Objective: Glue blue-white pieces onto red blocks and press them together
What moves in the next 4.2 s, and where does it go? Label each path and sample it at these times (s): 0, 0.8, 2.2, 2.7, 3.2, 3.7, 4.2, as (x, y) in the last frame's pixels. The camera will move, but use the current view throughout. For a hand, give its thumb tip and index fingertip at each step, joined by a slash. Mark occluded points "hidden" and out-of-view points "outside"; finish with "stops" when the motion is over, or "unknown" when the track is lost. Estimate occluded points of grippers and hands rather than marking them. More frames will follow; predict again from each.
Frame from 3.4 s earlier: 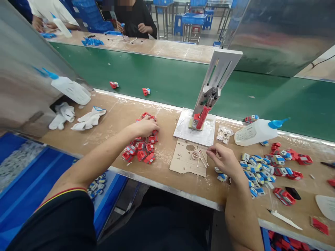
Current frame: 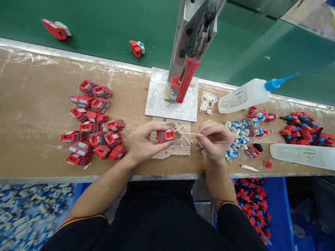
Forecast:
red block with grey stripes: (166, 136) (161, 127) (166, 134) (165, 134) (165, 134) (165, 136) (153, 118)
cotton swab: (189, 134) (182, 134) (180, 137) (182, 136) (181, 136) (185, 135) (182, 137)
left hand: (174, 141)/(169, 131) (169, 133)/(165, 123) (173, 139)/(172, 130) (173, 138)/(172, 129) (170, 137)/(171, 128) (172, 139)/(171, 130) (156, 120)/(152, 111)
right hand: (196, 134)/(200, 137) (182, 133)/(183, 136) (181, 136)/(188, 137) (185, 135)/(192, 137) (182, 136)/(190, 137) (190, 135)/(196, 137) (197, 142)/(195, 134)

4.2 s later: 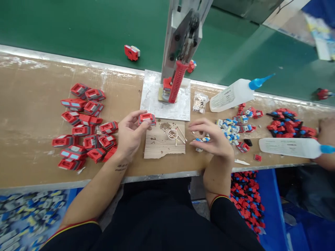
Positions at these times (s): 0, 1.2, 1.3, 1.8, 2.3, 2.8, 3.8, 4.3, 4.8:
red block with grey stripes: (147, 119) (154, 132) (154, 132) (159, 134) (159, 136) (154, 127) (157, 99) (159, 98) (146, 76)
blue-white piece: (199, 140) (177, 128) (174, 131) (173, 138) (168, 140) (159, 134) (156, 105) (157, 103) (150, 84)
red-handled press lever: (177, 82) (177, 82) (177, 82) (177, 82) (177, 82) (177, 82) hidden outside outside
assembled red and blue-white block: (167, 88) (167, 88) (167, 88) (167, 88) (167, 88) (167, 88) (167, 88) (173, 86) (198, 61)
left hand: (150, 119)/(146, 111) (151, 138)/(158, 122) (151, 138)/(159, 120) (158, 141)/(164, 125) (164, 142)/(167, 129) (163, 142)/(154, 124) (151, 109)/(163, 101) (152, 109)/(166, 99) (154, 92)/(151, 75)
right hand: (190, 139)/(189, 132) (175, 137)/(171, 118) (173, 141)/(172, 120) (163, 148)/(164, 130) (160, 146)/(157, 134) (156, 138)/(156, 128) unknown

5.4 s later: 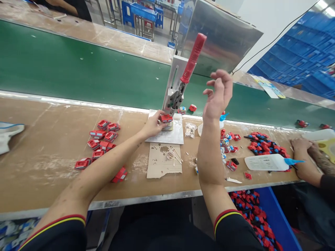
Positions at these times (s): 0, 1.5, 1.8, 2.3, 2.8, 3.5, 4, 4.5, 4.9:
red-handled press lever: (193, 59) (182, 119) (181, 120) (175, 124) (171, 120) (180, 121) (177, 125) (173, 122) (173, 120)
left hand: (166, 125)/(166, 117) (169, 125)/(169, 116) (169, 125)/(170, 116) (168, 126)/(170, 117) (169, 125)/(169, 116) (169, 125)/(168, 107) stops
right hand: (208, 82)/(210, 68) (184, 118)/(174, 114) (180, 121)/(171, 114) (168, 132)/(166, 128) (171, 129)/(173, 122) (178, 125)/(179, 116) (175, 131)/(173, 121) (166, 132)/(167, 125) (181, 130)/(181, 122)

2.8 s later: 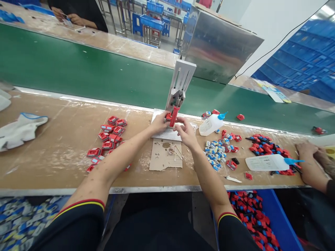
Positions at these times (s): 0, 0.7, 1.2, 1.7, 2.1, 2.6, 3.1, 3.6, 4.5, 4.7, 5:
red block with grey stripes: (113, 120) (113, 120) (113, 120) (113, 120) (113, 120) (113, 120) (113, 120) (113, 120) (130, 126) (135, 127) (144, 130)
red-handled press lever: (174, 116) (180, 114) (178, 118) (175, 117) stops
left hand: (171, 123)/(172, 115) (172, 123)/(171, 106) (171, 123)/(172, 106) (171, 124)/(172, 108) (171, 123)/(172, 108) (172, 123)/(172, 116) (168, 122)/(170, 112) unknown
right hand: (173, 124)/(175, 120) (179, 116)/(181, 111) (176, 123)/(175, 116) (168, 126)/(170, 122) (182, 125)/(183, 119) (202, 135)/(197, 132) (206, 155)/(198, 152) (176, 138)/(175, 129) (191, 139)/(190, 142) (191, 142)/(191, 144) (179, 157)/(177, 153)

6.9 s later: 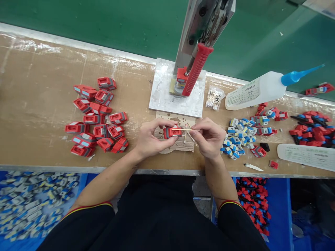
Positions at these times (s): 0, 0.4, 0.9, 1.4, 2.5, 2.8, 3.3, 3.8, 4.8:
cotton swab: (183, 130) (183, 130) (186, 128) (198, 129) (183, 131) stops
left hand: (177, 136)/(176, 127) (176, 136)/(175, 127) (174, 133)/(172, 127) (173, 132)/(170, 123) (178, 134)/(177, 123) stops
right hand: (189, 130)/(188, 132) (189, 130)/(188, 133) (191, 129)/(191, 133) (200, 128)/(201, 133) (189, 129)/(189, 130) (188, 129)/(188, 131) (189, 129)/(190, 131) (190, 130)/(190, 132) (188, 132)/(189, 135)

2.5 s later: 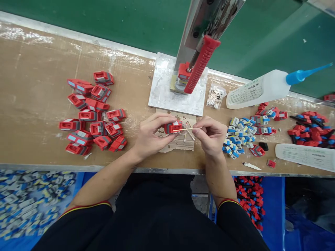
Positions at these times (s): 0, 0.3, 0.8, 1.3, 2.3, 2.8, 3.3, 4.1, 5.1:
cotton swab: (184, 130) (184, 130) (184, 130) (184, 130) (183, 132) (187, 129) (190, 130) (187, 134) (204, 135)
right hand: (191, 128)/(191, 129) (189, 128)/(189, 130) (191, 128)/(191, 130) (191, 129)/(191, 131) (190, 131)/(190, 134) (193, 128)/(193, 131) (195, 130)/(196, 133) (191, 133)/(192, 137) (207, 134)/(207, 137)

